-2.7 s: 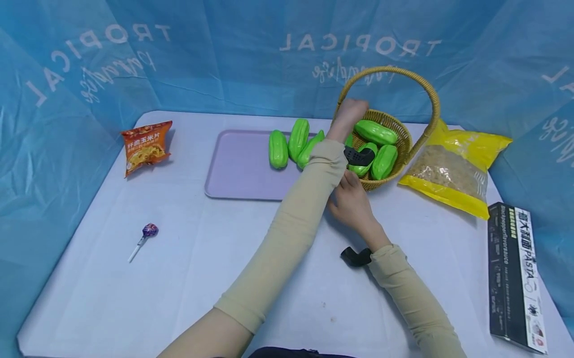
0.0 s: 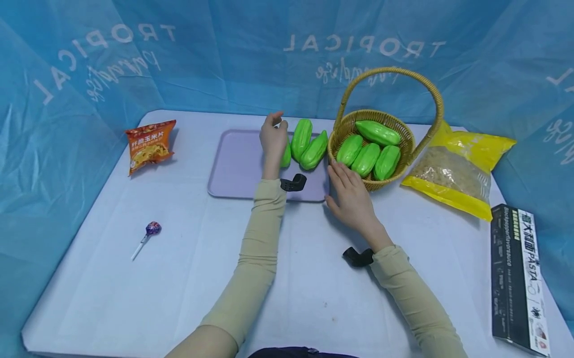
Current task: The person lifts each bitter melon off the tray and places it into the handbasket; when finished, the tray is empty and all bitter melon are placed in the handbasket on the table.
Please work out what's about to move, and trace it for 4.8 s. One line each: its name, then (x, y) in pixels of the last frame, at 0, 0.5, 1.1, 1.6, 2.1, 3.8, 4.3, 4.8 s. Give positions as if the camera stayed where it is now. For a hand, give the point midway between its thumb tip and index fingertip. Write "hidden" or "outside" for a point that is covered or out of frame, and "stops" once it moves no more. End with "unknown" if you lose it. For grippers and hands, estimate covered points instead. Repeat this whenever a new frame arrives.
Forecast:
green bitter melon: (285, 153) (285, 153) (282, 149) (281, 149) (279, 142) (364, 130) (372, 124) (375, 127)
left hand: (278, 117) (271, 129) (272, 135) (271, 137) (267, 130) (352, 112) (358, 108) (357, 114)

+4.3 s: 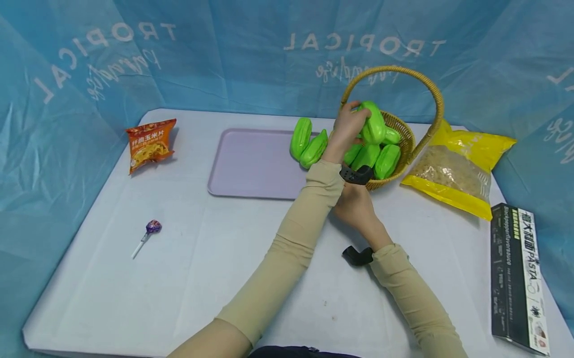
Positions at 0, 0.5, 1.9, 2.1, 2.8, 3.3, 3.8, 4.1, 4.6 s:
left hand: (358, 107) (357, 113) (382, 95) (387, 95) (347, 83) (317, 89) (296, 100) (290, 109) (294, 122)
right hand: (328, 190) (326, 184) (325, 182) (324, 184) (321, 182) stops

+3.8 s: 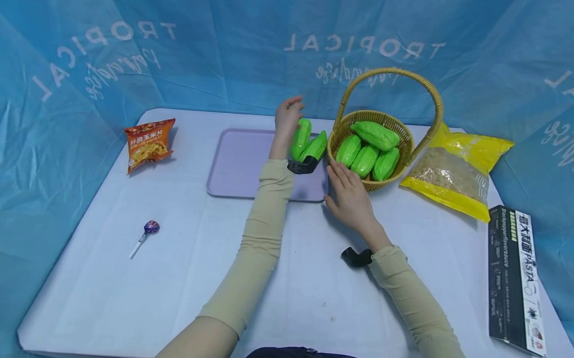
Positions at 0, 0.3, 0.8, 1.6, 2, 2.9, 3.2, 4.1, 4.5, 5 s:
green bitter melon: (301, 138) (301, 138) (301, 138) (297, 136) (294, 119) (364, 140) (370, 146) (388, 154) (384, 156) (380, 158)
left hand: (296, 101) (290, 109) (293, 122) (288, 124) (284, 109) (353, 125) (363, 133) (384, 145) (376, 148) (378, 137)

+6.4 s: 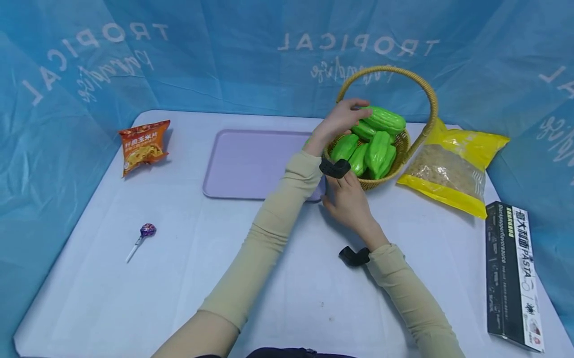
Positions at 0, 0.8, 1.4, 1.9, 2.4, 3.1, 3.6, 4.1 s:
green bitter melon: (309, 149) (309, 149) (309, 149) (309, 151) (304, 145) (312, 127) (337, 128) (359, 121)
left hand: (364, 109) (301, 106) (298, 128) (306, 141) (296, 136) (301, 117) (327, 116) (351, 107)

